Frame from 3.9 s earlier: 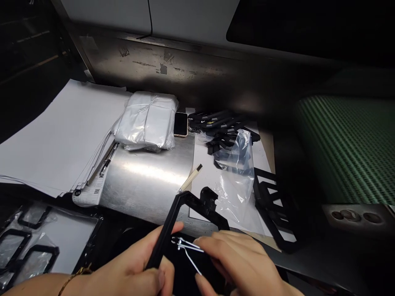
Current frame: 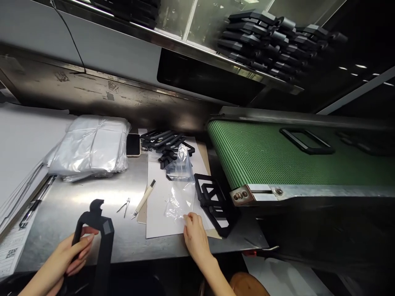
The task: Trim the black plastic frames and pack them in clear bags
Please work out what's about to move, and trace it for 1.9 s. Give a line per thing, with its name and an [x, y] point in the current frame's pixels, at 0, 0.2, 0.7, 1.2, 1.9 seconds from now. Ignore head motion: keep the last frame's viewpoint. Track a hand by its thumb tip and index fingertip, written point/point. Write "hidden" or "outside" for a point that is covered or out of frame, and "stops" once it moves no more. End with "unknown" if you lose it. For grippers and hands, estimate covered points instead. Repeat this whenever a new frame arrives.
black plastic frame: [90, 255] [101, 254] [158, 246] [119, 265] outside
clear plastic bag: [179, 187] [180, 187] [151, 245] [157, 247] outside
left hand: [98, 233]/[84, 252] [108, 232]/[95, 253] [151, 223]/[146, 235] [110, 243]/[95, 257] outside
right hand: [186, 222]/[181, 220] [184, 216]/[183, 221] [149, 239]/[155, 235] [164, 211]/[172, 216] outside

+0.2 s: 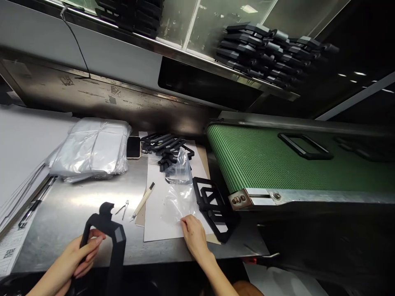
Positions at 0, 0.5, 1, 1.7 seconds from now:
black plastic frame: [99, 255] [155, 248] [116, 266] outside
clear plastic bag: [179, 189] [148, 248] [154, 251] hidden
left hand: [106, 233]/[92, 254] [149, 225]/[143, 236] [108, 243]/[92, 258] outside
right hand: [182, 219]/[181, 224] [146, 240]/[153, 237] [162, 213]/[170, 219] outside

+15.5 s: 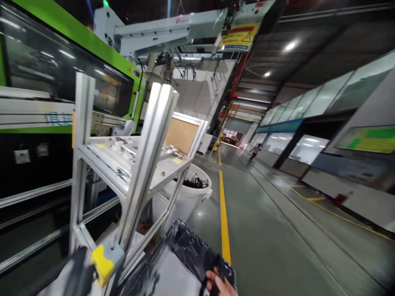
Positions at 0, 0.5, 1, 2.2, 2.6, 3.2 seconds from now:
black plastic frame: hidden [121, 131] [136, 148] [130, 129] [145, 136] [136, 147]
black plastic frame: hidden [205, 174] [176, 136] [166, 142] [147, 132] [160, 142]

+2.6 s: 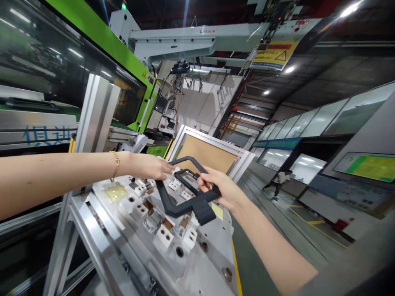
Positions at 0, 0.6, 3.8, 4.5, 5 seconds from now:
black plastic frame: [185, 187] [163, 197] hidden hidden hidden
right hand: [200, 175]/[197, 173] [198, 189]/[198, 186] unknown

